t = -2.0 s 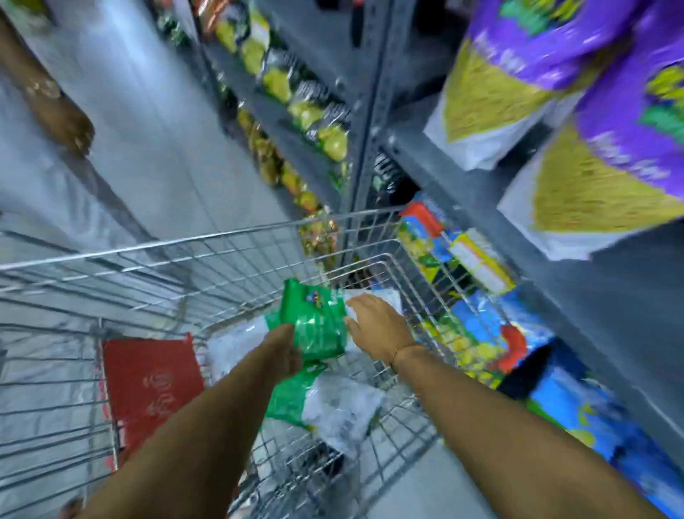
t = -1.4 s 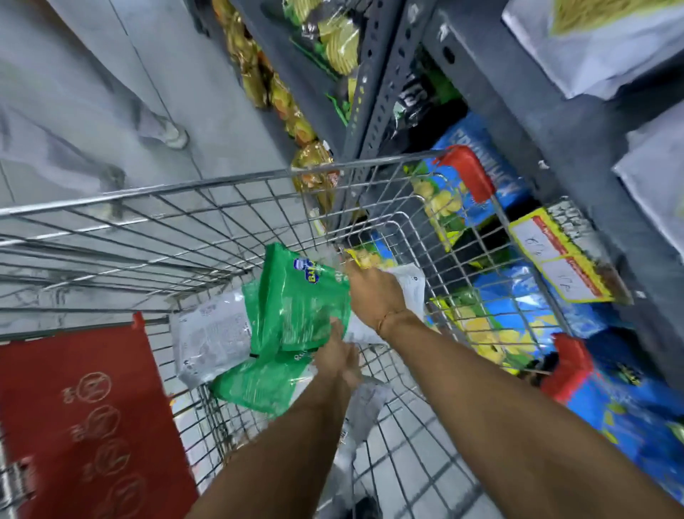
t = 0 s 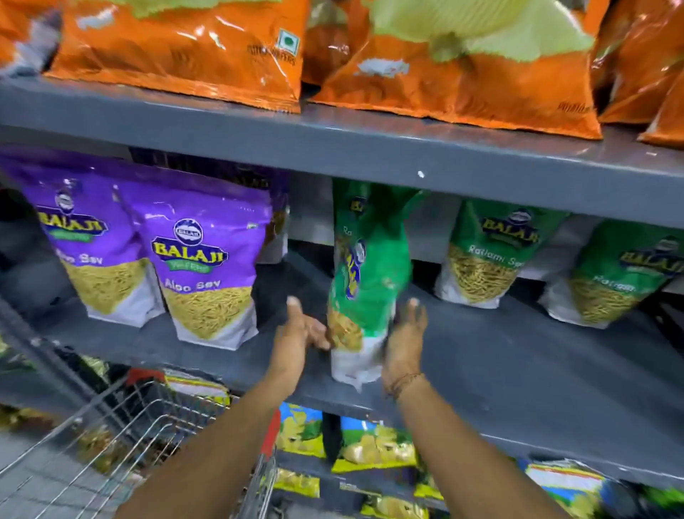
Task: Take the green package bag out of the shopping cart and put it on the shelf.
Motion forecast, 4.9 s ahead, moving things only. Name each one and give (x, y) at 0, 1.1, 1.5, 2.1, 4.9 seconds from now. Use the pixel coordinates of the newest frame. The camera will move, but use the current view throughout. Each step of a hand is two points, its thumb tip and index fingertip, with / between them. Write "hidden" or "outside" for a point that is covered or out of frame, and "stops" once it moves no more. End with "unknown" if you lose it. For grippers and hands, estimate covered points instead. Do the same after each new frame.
left hand: (297, 295)/(324, 329) outside outside outside outside
right hand: (411, 304)/(413, 306) outside unknown

